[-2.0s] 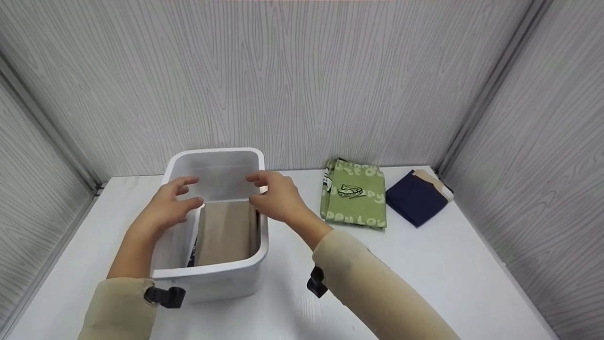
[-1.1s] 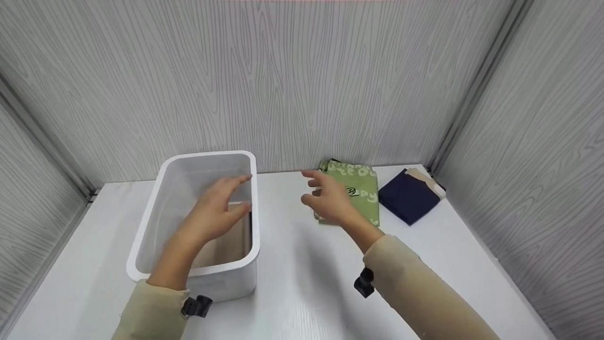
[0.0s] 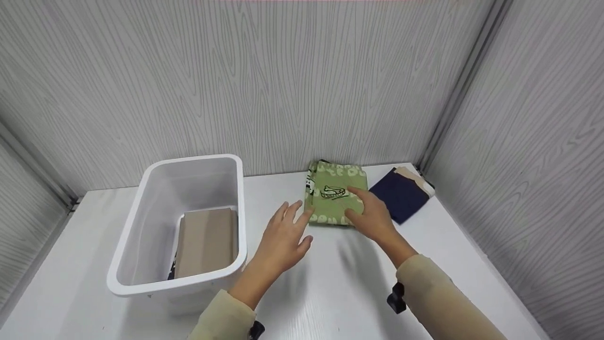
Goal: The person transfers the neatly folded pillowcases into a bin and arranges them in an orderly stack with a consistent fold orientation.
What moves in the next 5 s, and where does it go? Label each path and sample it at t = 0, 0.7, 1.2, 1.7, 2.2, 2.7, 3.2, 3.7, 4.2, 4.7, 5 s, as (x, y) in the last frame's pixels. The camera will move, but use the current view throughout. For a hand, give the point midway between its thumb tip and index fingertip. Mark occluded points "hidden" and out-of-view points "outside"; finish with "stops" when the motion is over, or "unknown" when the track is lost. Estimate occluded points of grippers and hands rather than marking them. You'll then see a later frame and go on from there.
green patterned folded pillowcase: (336, 193) (336, 193) (336, 193) (336, 193) (336, 194) (332, 199) (329, 205) (328, 208) (327, 214) (324, 225) (323, 230)
left hand: (308, 217) (313, 223) (317, 226) (324, 223) (325, 221) (323, 230) (323, 239) (321, 245) (319, 253) (319, 265) (317, 273)
right hand: (344, 194) (350, 213) (343, 221) (341, 220) (340, 219) (338, 226) (336, 235) (335, 243) (335, 251) (336, 261) (336, 268)

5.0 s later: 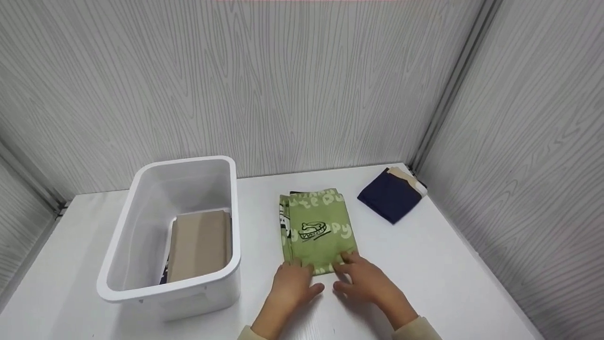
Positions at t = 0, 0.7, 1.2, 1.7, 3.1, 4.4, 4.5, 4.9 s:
green patterned folded pillowcase: (317, 230) (318, 232) (318, 232) (319, 232) (320, 241) (323, 255) (323, 254) (325, 242)
left hand: (312, 274) (310, 276) (298, 243) (278, 230) (279, 234) (290, 232) stops
right hand: (330, 269) (335, 268) (346, 234) (356, 226) (354, 229) (343, 235) (344, 232) (346, 214)

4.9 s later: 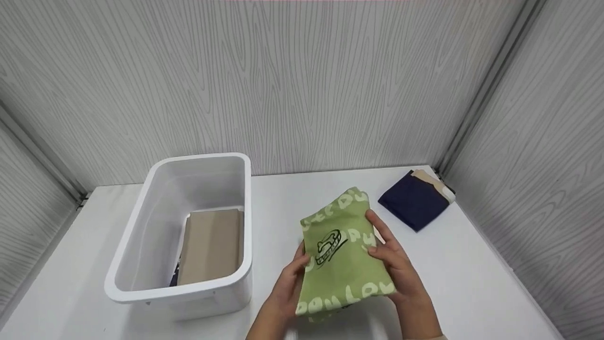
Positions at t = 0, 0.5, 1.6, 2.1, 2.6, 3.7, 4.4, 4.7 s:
green patterned folded pillowcase: (342, 253) (335, 271) (337, 271) (337, 270) (338, 266) (342, 257) (347, 247) (347, 242)
left hand: (303, 238) (297, 246) (302, 254) (301, 254) (302, 250) (302, 239) (305, 228) (303, 223)
right hand: (365, 225) (360, 250) (361, 253) (363, 252) (365, 249) (372, 238) (378, 228) (378, 222)

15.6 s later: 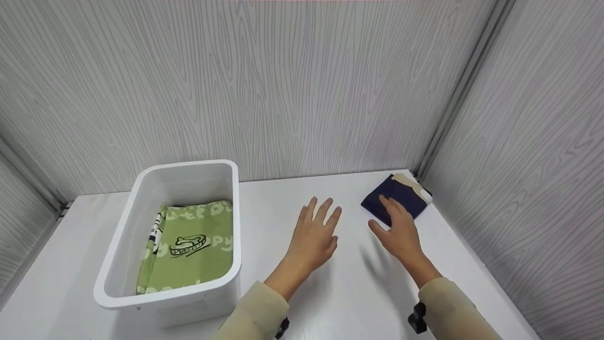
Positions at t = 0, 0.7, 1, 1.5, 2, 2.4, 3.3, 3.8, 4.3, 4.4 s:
navy and beige folded pillowcase: (397, 199) (397, 199) (397, 199) (397, 199) (399, 199) (398, 199) (379, 209) (368, 217) (354, 231) (352, 234)
left hand: (334, 216) (355, 226) (367, 227) (373, 220) (384, 214) (384, 214) (365, 225) (357, 237) (347, 258) (346, 262)
right hand: (371, 203) (387, 213) (391, 213) (395, 208) (395, 210) (393, 212) (376, 227) (368, 237) (358, 253) (357, 256)

